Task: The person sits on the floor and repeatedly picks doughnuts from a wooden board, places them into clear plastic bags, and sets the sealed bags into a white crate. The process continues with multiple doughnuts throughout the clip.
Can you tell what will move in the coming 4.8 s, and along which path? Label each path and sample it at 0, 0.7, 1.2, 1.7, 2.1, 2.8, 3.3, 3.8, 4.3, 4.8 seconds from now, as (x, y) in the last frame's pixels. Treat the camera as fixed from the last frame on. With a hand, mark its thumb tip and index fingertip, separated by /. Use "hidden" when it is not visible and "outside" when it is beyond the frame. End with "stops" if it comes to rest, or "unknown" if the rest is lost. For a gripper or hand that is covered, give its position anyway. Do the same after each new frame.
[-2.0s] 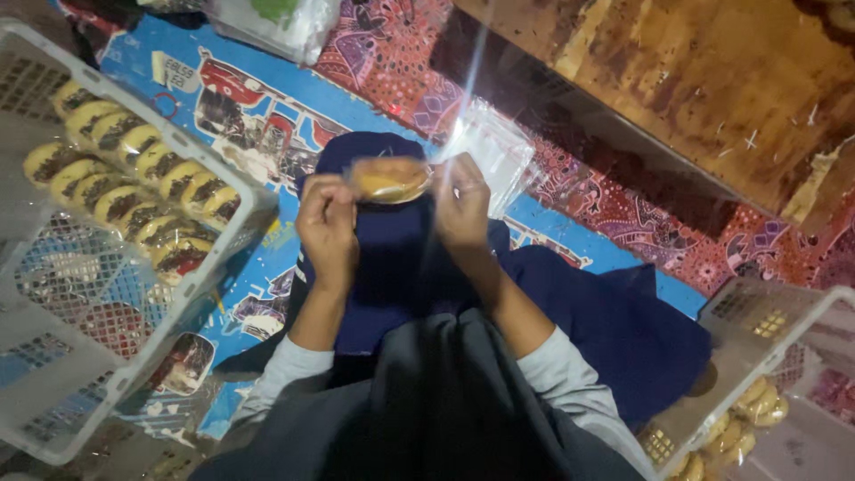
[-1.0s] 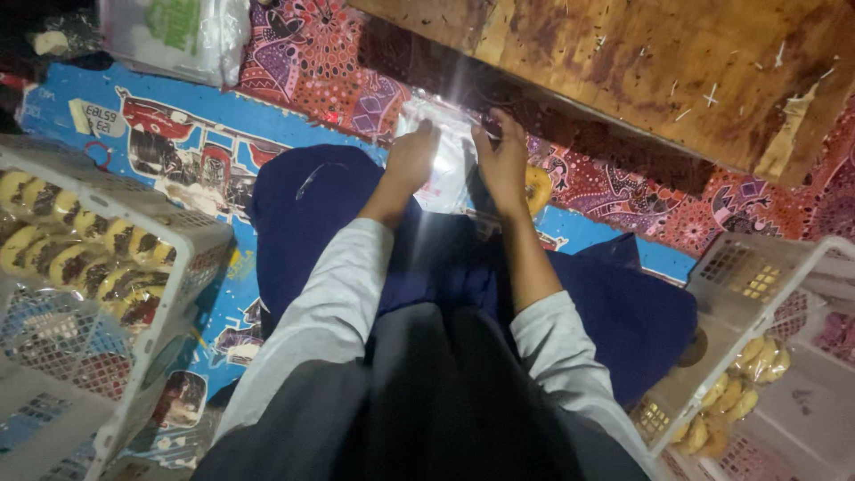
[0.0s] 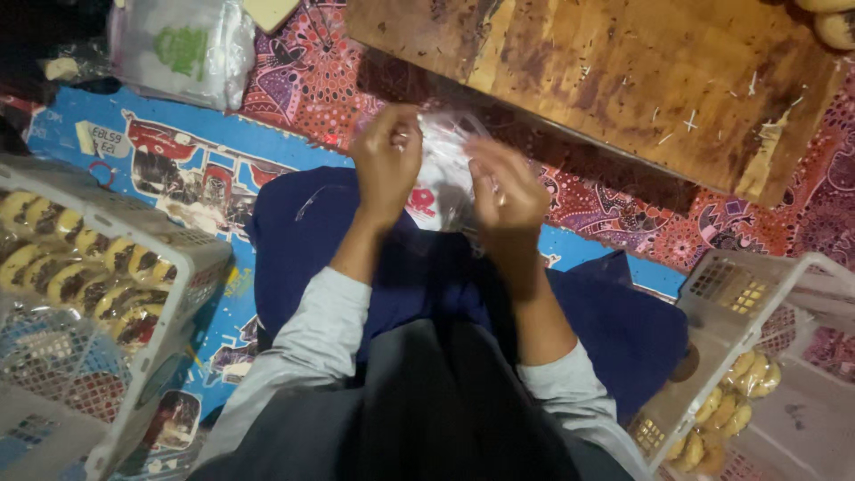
chocolate and cheese doughnut: hidden hidden hidden outside outside (424, 89) (455, 124) (265, 355) (230, 383) (274, 334)
clear plastic bag with red logo: (438, 174) (433, 75) (458, 105) (442, 88) (377, 16) (409, 67) (456, 122) (272, 340) (250, 356) (295, 311)
left hand: (415, 129)/(417, 110) (450, 145)/(443, 119) (442, 142)/(443, 136) (418, 102)/(423, 49) (345, 8)/outside (334, 53)/(415, 12) (477, 195)/(480, 183) (280, 280)/(286, 273) (298, 265)/(304, 252) (305, 293)/(287, 269)
right hand: (469, 155)/(472, 125) (449, 138)/(446, 116) (456, 170)/(438, 139) (424, 166)/(424, 110) outside (412, 140)/(471, 50) (453, 155)/(508, 86) (319, 300)/(342, 273) (293, 296)/(273, 279) (358, 278)/(362, 230)

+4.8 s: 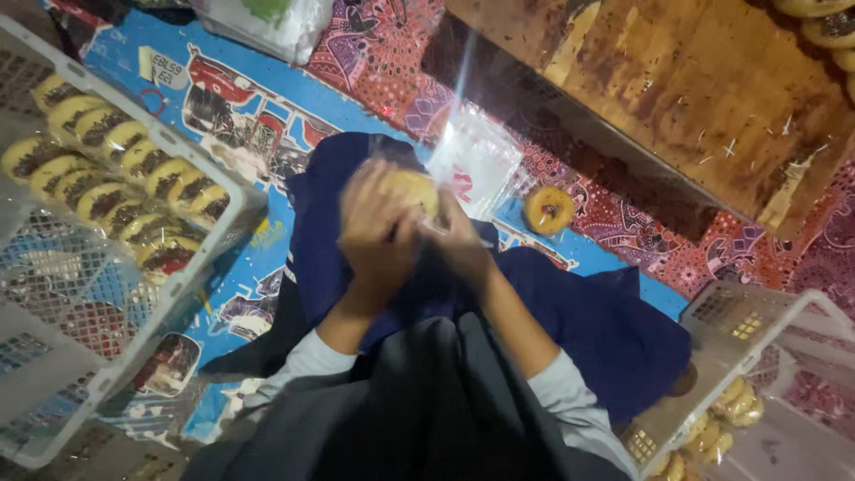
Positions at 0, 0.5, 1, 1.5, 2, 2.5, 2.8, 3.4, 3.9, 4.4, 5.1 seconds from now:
chocolate and cheese doughnut: (407, 200) (399, 189) (495, 211) (558, 223) stops
clear plastic bag with red logo: (407, 200) (399, 189) (494, 211) (557, 223) stops
clear plastic bag with red logo: hidden hidden (488, 157) (491, 177) (507, 165) (534, 166) (542, 174) (570, 185) (573, 201) (576, 153) (567, 93)
left hand: (395, 205)/(379, 183) (359, 193)/(358, 209) (472, 193)/(464, 192) (481, 181)/(487, 175) (489, 125)/(492, 111) (531, 155)/(523, 136) (522, 143)/(527, 138) (552, 159)/(561, 149) (556, 165)/(566, 165) (544, 150)/(557, 148) (551, 78)/(555, 51)
right hand: (419, 223)/(428, 183) (442, 180)/(438, 191) (506, 200)/(508, 188) (538, 172)/(563, 157) (518, 155)/(520, 141) (551, 156)/(549, 149) (560, 156)/(556, 150) (577, 167)/(573, 165) (586, 200)/(580, 194) (576, 185)/(577, 167) (538, 152)/(546, 107)

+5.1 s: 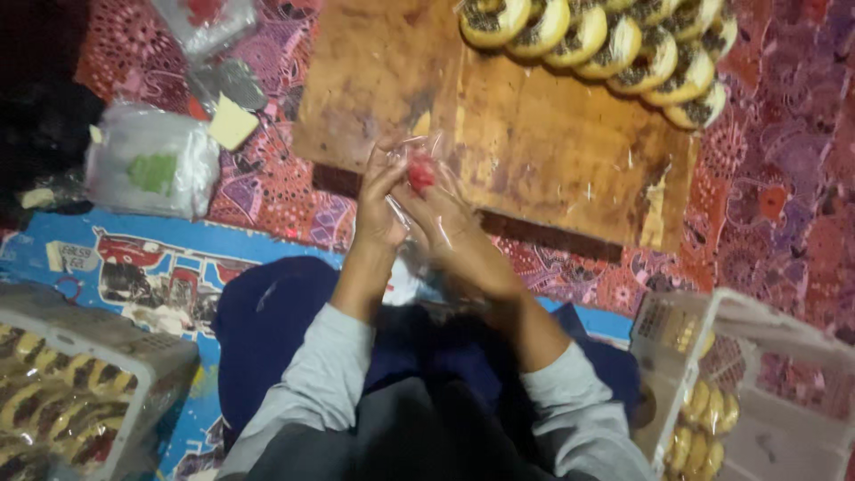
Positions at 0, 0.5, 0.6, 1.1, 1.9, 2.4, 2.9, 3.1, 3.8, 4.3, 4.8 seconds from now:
doughnut in clear bag: hidden hidden hidden hidden (456, 279) (456, 279) (456, 279) (456, 279) (456, 279) (517, 281) (601, 285)
chocolate and cheese doughnut: (480, 271) (480, 271) (480, 271) (480, 271) (480, 271) (480, 271) (480, 271) (480, 271) (480, 271) (529, 281) (594, 293)
chocolate and cheese doughnut: (494, 16) (488, 29) (464, 72) (410, 166) (247, 400) (259, 406) (300, 382) (286, 394) (368, 318) (470, 262) (616, 316)
clear plastic bag with red logo: (479, 271) (479, 271) (479, 271) (479, 271) (479, 271) (479, 271) (479, 271) (479, 271) (479, 271) (532, 282) (609, 298)
clear plastic bag with red logo: (422, 174) (354, 121) (348, 123) (394, 170) (212, 431) (223, 440) (283, 401) (270, 409) (364, 326) (472, 265) (628, 320)
left hand: (407, 162)/(404, 136) (334, 113)/(348, 95) (328, 114)/(342, 96) (372, 149)/(393, 126) (247, 331)/(260, 320) (286, 343)/(289, 333) (250, 345)/(245, 319) (289, 327)/(297, 320) (347, 328)/(348, 324) (451, 256)/(441, 255) (551, 319)/(550, 275)
right hand: (417, 231)/(407, 192) (469, 65)/(512, 1) (457, 110)/(490, 43) (402, 193)/(444, 133) (291, 356)/(297, 338) (295, 342)/(281, 323) (335, 353)/(324, 332) (339, 317)/(309, 329) (412, 302)/(408, 290) (483, 255)/(490, 249) (567, 305)/(568, 276)

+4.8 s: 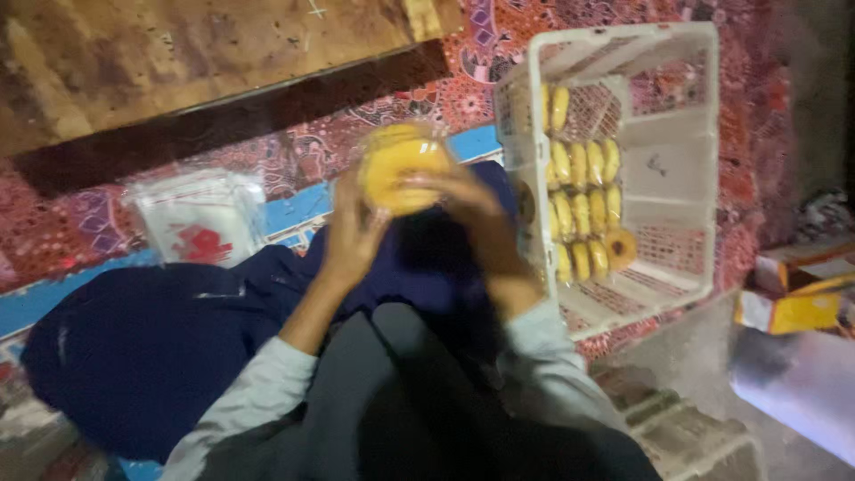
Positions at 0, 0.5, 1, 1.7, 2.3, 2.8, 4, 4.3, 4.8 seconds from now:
doughnut in clear bag: (401, 144) (576, 133) (584, 139) stops
chocolate and cheese doughnut: (402, 158) (592, 125) (604, 142) stops
chocolate and cheese doughnut: (405, 176) (606, 125) (620, 143) stops
chocolate and cheese doughnut: outside outside outside outside outside outside (60, 392) (92, 469) (116, 439)
clear plastic bag with red logo: (402, 158) (584, 125) (522, 156) (522, 156) (522, 156) hidden hidden hidden hidden
clear plastic bag with red logo: (405, 176) (595, 126) (556, 152) (556, 152) (556, 152) hidden hidden hidden hidden
clear plastic bag with red logo: (200, 224) (218, 218) (211, 215) (141, 229) (83, 152) (69, 112) (71, 388) (94, 460) (114, 431)
left hand: (387, 207)/(363, 162) (199, 219)/(189, 208) (227, 233)/(221, 224) (150, 195)/(142, 181) (90, 134)/(58, 106) (68, 112)/(61, 89) (112, 377)/(97, 375) (82, 424)/(82, 405) (115, 368)/(73, 370)
right hand: (422, 176)/(415, 145) (591, 122)/(630, 103) (269, 191)/(273, 144) (160, 192)/(144, 170) (145, 196)/(105, 155) outside (123, 369)/(129, 330) (96, 448)/(109, 430) (121, 370)/(79, 316)

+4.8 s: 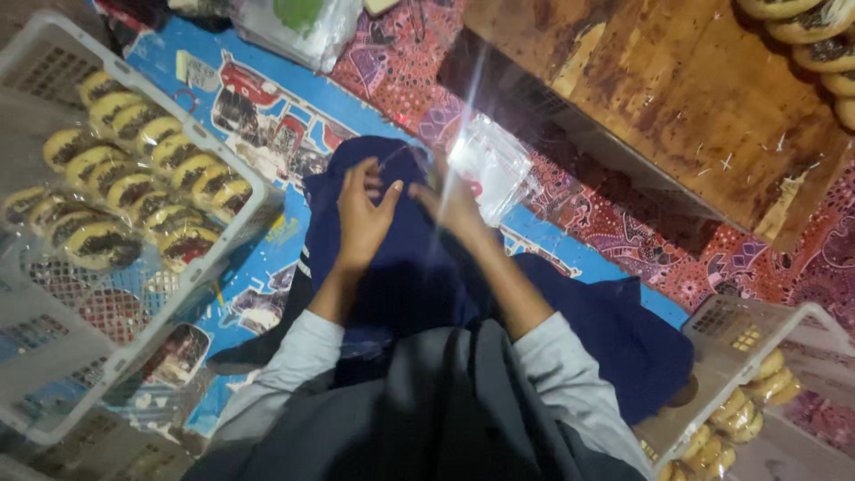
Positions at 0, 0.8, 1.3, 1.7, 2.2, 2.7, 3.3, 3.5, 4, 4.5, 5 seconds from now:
chocolate and cheese doughnut: (404, 230) (421, 225) (399, 237) (427, 226) (395, 230) (390, 199) (545, 213) (558, 216) stops
clear plastic bag with red logo: (404, 224) (421, 217) (399, 231) (428, 221) (395, 230) (389, 199) (545, 213) (558, 216) stops
clear plastic bag with red logo: hidden hidden hidden hidden hidden (492, 169) (486, 175) (488, 174) (519, 165) (585, 95) (636, 61)
left hand: (398, 187)/(377, 163) (394, 176)/(396, 180) (374, 199)/(384, 196) (394, 207)/(403, 200) (330, 189)/(366, 192) (350, 205)/(351, 222) (473, 172)/(478, 163) (473, 173)/(481, 161) (525, 132)/(513, 87) (569, 145)/(580, 141) (598, 68)/(590, 37)
right hand: (401, 192)/(427, 141) (427, 238)/(431, 194) (403, 217)/(401, 207) (447, 187)/(449, 168) (408, 226)/(397, 202) (415, 201)/(424, 213) (553, 202)/(568, 192) (522, 172)/(543, 158) (532, 147)/(532, 142) (569, 130)/(581, 100) (575, 128)/(592, 93)

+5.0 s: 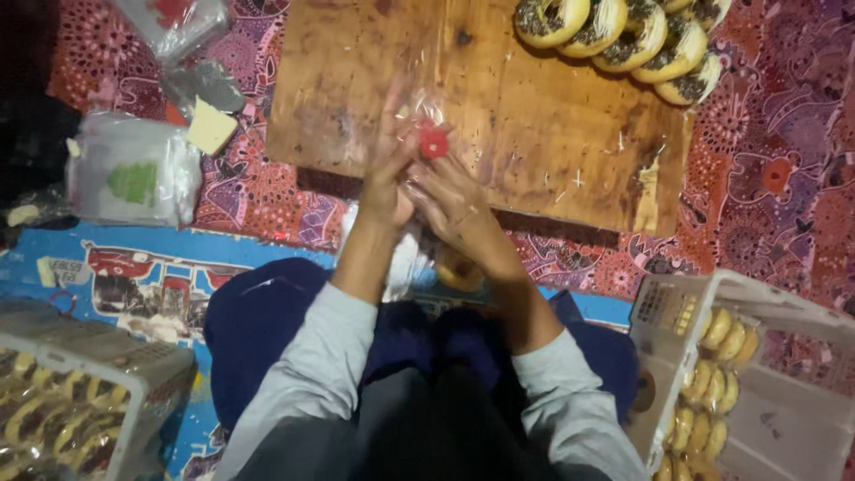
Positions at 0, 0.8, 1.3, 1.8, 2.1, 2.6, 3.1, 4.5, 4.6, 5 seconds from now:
chocolate and cheese doughnut: (552, 17) (412, 135) (399, 181) (256, 403) (228, 429) (250, 372) (245, 356) (454, 269) (454, 269) hidden
clear plastic bag with red logo: (429, 139) (379, 108) (389, 175) (260, 386) (232, 417) (254, 368) (247, 354) (454, 269) (454, 269) hidden
clear plastic bag with red logo: hidden hidden hidden hidden hidden hidden (359, 261) (366, 256) (367, 257) (312, 169)
left hand: (406, 147)/(397, 110) (324, 112)/(347, 81) (453, 279)/(388, 208) (264, 345)/(274, 338) (253, 356)/(263, 340) (256, 362)/(233, 345) (231, 361)/(241, 368) (349, 215)/(341, 196) (352, 213)/(346, 198) (302, 176)/(281, 154)
right hand: (418, 203)/(415, 169) (416, 176)/(451, 115) (402, 208)/(440, 144) (292, 362)/(293, 352) (260, 379)/(234, 362) (323, 340)/(308, 309) (317, 304)/(323, 304) (386, 235)/(391, 211) (385, 239)/(392, 210) (338, 221)/(329, 188)

